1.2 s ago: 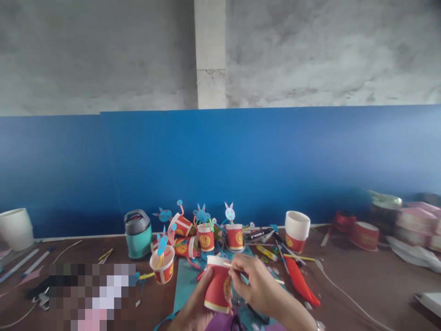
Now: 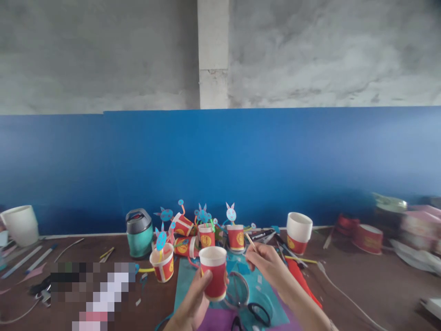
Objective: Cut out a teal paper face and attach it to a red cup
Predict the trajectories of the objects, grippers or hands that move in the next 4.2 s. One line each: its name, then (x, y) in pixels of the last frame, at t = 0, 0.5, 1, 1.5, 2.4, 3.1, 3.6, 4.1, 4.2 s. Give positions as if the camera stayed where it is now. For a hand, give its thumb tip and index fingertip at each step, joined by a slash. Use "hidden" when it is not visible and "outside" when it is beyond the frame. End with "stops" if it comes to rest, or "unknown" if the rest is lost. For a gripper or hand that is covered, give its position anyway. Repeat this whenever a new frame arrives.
red paper cup: (214, 272) (222, 266) (227, 273) (226, 271) (223, 276) (220, 272) (223, 277) (217, 271) (218, 271)
wooden stick: (269, 268) (255, 279) (260, 281) (271, 266) (277, 279) (282, 295) (273, 291) (260, 283) (261, 284)
left hand: (211, 270)/(222, 268) (232, 281)/(219, 251) (237, 287)/(228, 256) (234, 290)/(223, 258) (225, 284)/(229, 267) (226, 290)/(222, 254) (231, 298)/(229, 264) (227, 288)/(222, 261) (227, 285)/(222, 262)
right hand: (246, 251)/(252, 266) (228, 271)/(224, 271) (235, 275)/(231, 274) (251, 250)/(242, 253) (245, 271)/(237, 271) (257, 283)/(246, 288) (245, 287)/(234, 267) (248, 282)/(245, 281) (248, 279)/(248, 284)

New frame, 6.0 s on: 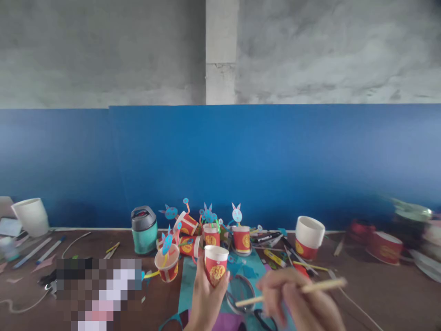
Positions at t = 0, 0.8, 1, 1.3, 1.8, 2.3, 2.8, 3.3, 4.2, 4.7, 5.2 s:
red paper cup: (216, 266) (227, 274) (228, 275) (225, 272) (223, 272) (219, 268) (220, 270) (213, 263) (201, 278) (210, 283) (207, 284)
wooden stick: (291, 293) (263, 289) (263, 292) (262, 283) (258, 284) (258, 294) (259, 295) (272, 274) (276, 281) stops
large clear tape ring: (240, 293) (240, 293) (240, 293) (240, 293) (240, 293) (240, 293) (240, 293) (240, 293) (241, 293) (259, 297) (260, 298)
left hand: (222, 271)/(207, 248) (232, 287)/(217, 256) (233, 284)/(218, 256) (226, 280)/(214, 254) (225, 280)/(211, 254) (224, 274)/(204, 251) (223, 275)/(204, 252) (222, 271)/(202, 251) (205, 293)/(197, 263) (213, 300)/(203, 269) (216, 292)/(206, 267)
right hand: (277, 275)/(252, 282) (238, 282)/(233, 287) (243, 287)/(234, 289) (237, 277)/(233, 263) (237, 275)/(232, 281) (231, 272)/(230, 280) (233, 275)/(232, 281) (247, 253)/(249, 271) (229, 317)/(214, 291) (240, 298)/(232, 277) (237, 283)/(226, 266)

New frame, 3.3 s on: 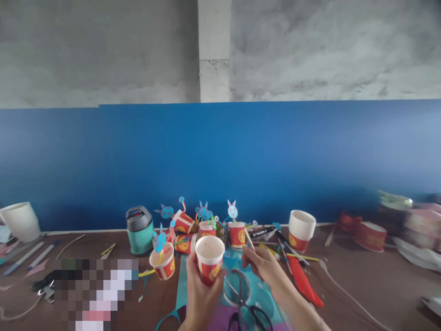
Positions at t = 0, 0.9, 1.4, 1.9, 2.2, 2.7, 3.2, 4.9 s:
red paper cup: (209, 259) (198, 275) (207, 278) (204, 280) (208, 268) (206, 261) (206, 260) (204, 257)
black-handled scissors: (254, 313) (254, 313) (254, 313) (254, 313) (254, 313) hidden hidden (219, 283)
large clear tape ring: (236, 288) (237, 286) (254, 289) stops
left hand: (218, 266)/(198, 248) (202, 288)/(193, 260) (209, 295)/(199, 265) (212, 287)/(203, 263) (206, 257)/(210, 258) (199, 250)/(205, 250) (197, 247)/(205, 250) (205, 247)/(208, 247)
right hand: (242, 248)/(244, 265) (226, 310)/(211, 286) (237, 291)/(228, 272) (233, 277)/(222, 261) (264, 266)/(261, 269) (260, 316)/(239, 283) (258, 295)/(238, 279) (219, 288)/(212, 279)

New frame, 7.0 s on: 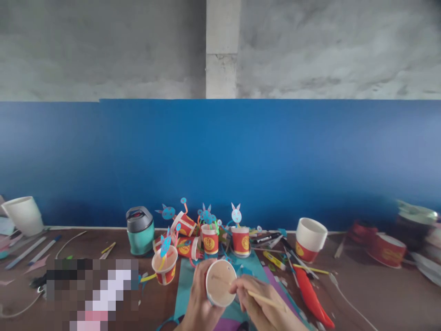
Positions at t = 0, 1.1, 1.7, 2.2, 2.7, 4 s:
red paper cup: (220, 282) hidden (199, 255) (205, 257) (210, 262) (211, 266)
wooden stick: (262, 298) (231, 309) (243, 294) (264, 253) (254, 301) (242, 313)
right hand: (241, 289)/(233, 302) (237, 303)/(225, 283) (248, 303)/(250, 317) (247, 274)/(254, 299) (235, 279)/(234, 291) (232, 283)/(228, 285)

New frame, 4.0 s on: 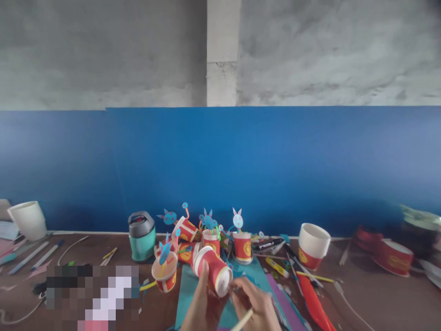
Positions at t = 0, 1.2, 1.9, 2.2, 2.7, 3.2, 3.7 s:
red paper cup: (213, 271) (219, 275) (222, 276) (214, 266) (220, 290) (224, 287) (219, 289)
wooden stick: (244, 319) (231, 310) (256, 275) (259, 269) (276, 285) (276, 294) (276, 294)
left hand: (212, 260)/(221, 265) (220, 279)/(215, 260) (224, 289)/(223, 273) (228, 282)/(220, 260) (222, 320)/(221, 274) (215, 316)/(219, 280) (215, 317)/(219, 282)
right hand: (234, 288)/(230, 290) (236, 293)/(236, 301) (234, 291)/(241, 301) (252, 277)/(255, 286) (294, 292)/(285, 294) (291, 293)/(279, 289) (284, 281)/(278, 284)

